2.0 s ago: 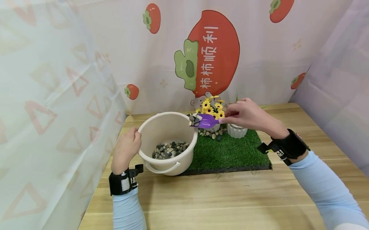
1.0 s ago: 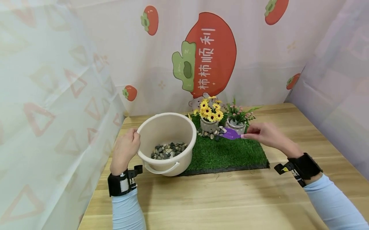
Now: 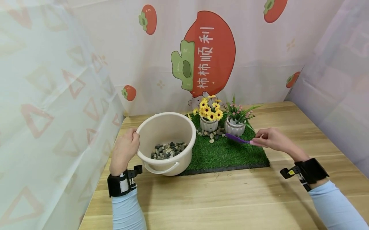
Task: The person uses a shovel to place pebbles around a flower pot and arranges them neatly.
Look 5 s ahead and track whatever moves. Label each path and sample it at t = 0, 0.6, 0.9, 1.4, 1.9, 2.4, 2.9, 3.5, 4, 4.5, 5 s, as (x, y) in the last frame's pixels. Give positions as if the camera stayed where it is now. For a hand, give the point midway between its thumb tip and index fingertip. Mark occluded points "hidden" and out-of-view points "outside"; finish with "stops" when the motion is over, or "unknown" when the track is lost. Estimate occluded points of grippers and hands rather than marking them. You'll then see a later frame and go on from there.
purple shovel with pink handle: (242, 141) (249, 141) (249, 138) (247, 132) (235, 122) (222, 115) (206, 118) (192, 122) (184, 129) (183, 136) (179, 138)
right hand: (252, 142) (262, 142) (262, 138) (261, 130) (250, 119) (236, 114) (216, 116) (202, 119) (193, 123) (188, 128) (183, 129)

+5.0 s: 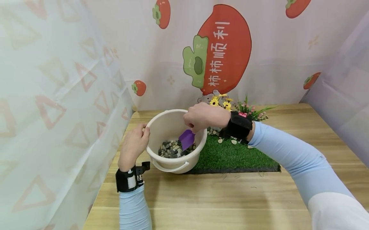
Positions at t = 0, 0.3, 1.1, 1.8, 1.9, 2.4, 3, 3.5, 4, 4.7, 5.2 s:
purple shovel with pink handle: (188, 137) (185, 145) (187, 148) (177, 149) (177, 150) (174, 148) (173, 139) (187, 129) (203, 127) (225, 126) (240, 124)
scoopful of pebbles: hidden hidden hidden hidden hidden (163, 150) (158, 143) (172, 130) (187, 128) (209, 125) (223, 122)
right hand: (192, 128) (190, 135) (190, 140) (180, 144) (179, 145) (178, 144) (181, 136) (197, 128) (215, 127) (238, 126) (254, 127)

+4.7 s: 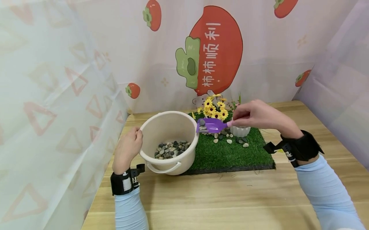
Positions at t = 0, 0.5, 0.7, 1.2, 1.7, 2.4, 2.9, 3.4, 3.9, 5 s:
purple shovel with pink handle: (218, 125) (232, 124) (239, 129) (253, 138) (262, 142) (267, 139) (273, 133) (274, 132) (274, 126) (281, 120)
scoopful of pebbles: (202, 125) (216, 122) (224, 127) (239, 134) (248, 138) stops
right hand: (230, 125) (246, 126) (252, 131) (265, 141) (272, 144) (277, 141) (284, 137) (285, 135) (282, 131) (285, 127)

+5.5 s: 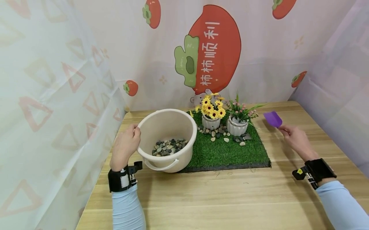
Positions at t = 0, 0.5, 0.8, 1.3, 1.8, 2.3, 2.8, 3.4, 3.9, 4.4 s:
purple shovel with pink handle: (276, 122) (274, 124) (273, 125) (272, 127) (272, 127) (275, 129) stops
right hand: (279, 129) (277, 132) (276, 132) (275, 134) (278, 134) (277, 115) (246, 112) (208, 116) (189, 119) (189, 121)

